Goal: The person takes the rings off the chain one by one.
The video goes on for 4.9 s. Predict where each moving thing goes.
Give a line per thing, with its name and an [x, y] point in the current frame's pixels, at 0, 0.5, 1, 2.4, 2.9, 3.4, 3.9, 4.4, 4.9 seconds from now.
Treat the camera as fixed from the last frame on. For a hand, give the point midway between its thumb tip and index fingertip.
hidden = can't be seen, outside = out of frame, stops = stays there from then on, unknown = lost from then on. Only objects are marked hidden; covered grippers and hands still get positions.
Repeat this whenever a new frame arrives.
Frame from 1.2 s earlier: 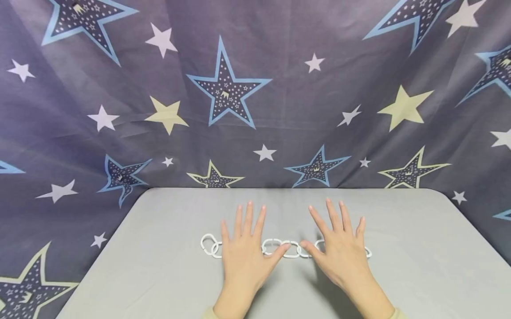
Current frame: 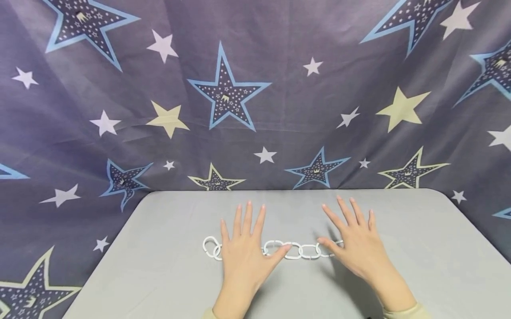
left hand: [272, 225] [275, 226] [279, 227] [315, 230] [326, 235] [332, 242] [336, 248] [336, 250] [336, 253]
right hand: [314, 221] [326, 217] [334, 219] [349, 229] [352, 231] [354, 235] [356, 239] [361, 246] [362, 253]

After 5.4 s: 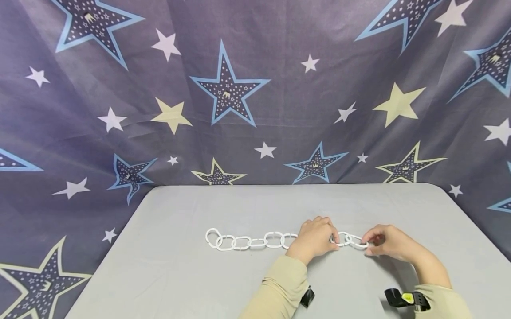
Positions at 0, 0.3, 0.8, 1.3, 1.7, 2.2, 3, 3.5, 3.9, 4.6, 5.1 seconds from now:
white plastic ring: [356, 241] [356, 241] [355, 236] [354, 234] [355, 235] [351, 237] [349, 236] [349, 235] [351, 235] [361, 228] [364, 222]
left hand: [332, 246] [332, 245] [332, 244] [334, 243] [335, 242] [334, 240] [333, 235] stops
right hand: [358, 248] [359, 247] [356, 241] [353, 234] [351, 232] [349, 229] [345, 228] [346, 228] [348, 228] [358, 219] [363, 213]

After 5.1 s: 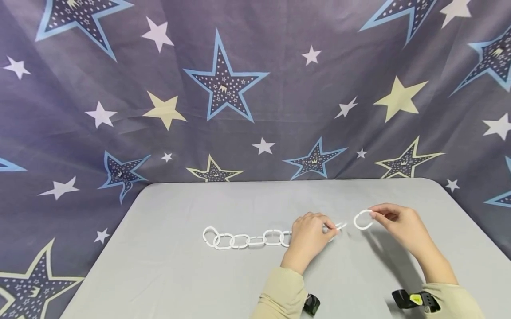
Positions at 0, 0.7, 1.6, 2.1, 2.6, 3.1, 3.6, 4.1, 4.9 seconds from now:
white plastic ring: [364, 220] [364, 207] [361, 199] stops
right hand: [363, 210] [366, 200] [364, 195] [365, 194] [365, 195] [364, 196] [364, 196] [366, 197] [342, 209]

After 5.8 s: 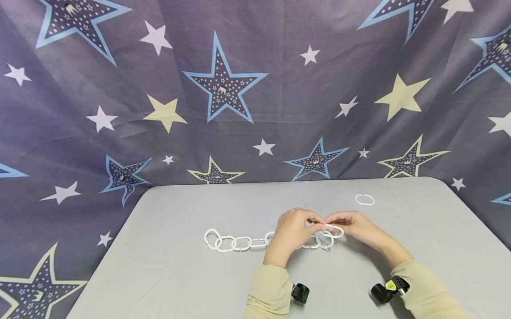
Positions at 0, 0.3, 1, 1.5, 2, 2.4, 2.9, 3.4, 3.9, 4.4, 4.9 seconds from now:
white plastic ring: [334, 231] [333, 231] [331, 229] [331, 230] [332, 234] [335, 236] [329, 237] [326, 240] [322, 240] stops
left hand: [321, 224] [320, 224] [317, 223] [316, 223] [319, 225] [322, 229] [318, 232] [317, 239] [313, 241] [312, 242] [311, 244]
right hand: [322, 225] [319, 226] [315, 231] stops

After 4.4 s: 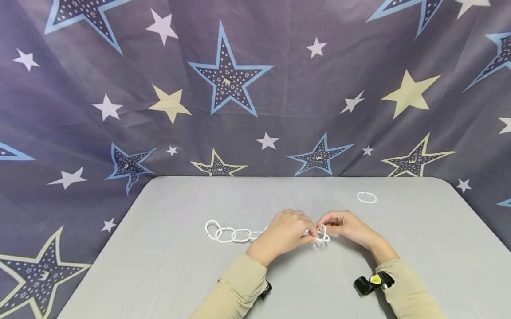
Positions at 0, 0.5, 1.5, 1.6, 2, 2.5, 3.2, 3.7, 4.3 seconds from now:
white plastic ring: [320, 237] [319, 237] [319, 236] [319, 236] [318, 236] [317, 236] [313, 232] [308, 227] [304, 222]
left hand: [311, 238] [310, 239] [311, 239] [311, 240] [309, 241] [309, 244] [305, 241] [303, 236] [300, 230]

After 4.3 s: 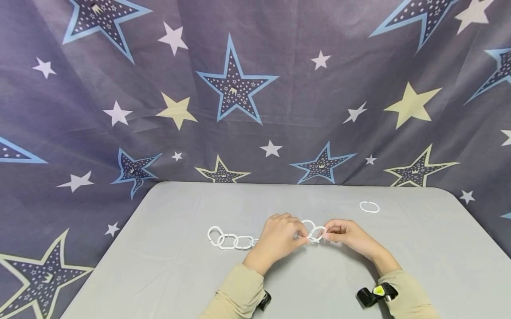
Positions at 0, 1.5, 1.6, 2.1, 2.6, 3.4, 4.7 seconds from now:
white plastic ring: [307, 229] [302, 223] [302, 223] [305, 217] [312, 207] [324, 207] [331, 202]
white plastic ring chain: [255, 242] [250, 242] [250, 242] [276, 243] [275, 240] [291, 238] [295, 240]
left hand: [303, 237] [299, 231] [299, 230] [297, 223] [301, 214] [313, 211] [321, 207]

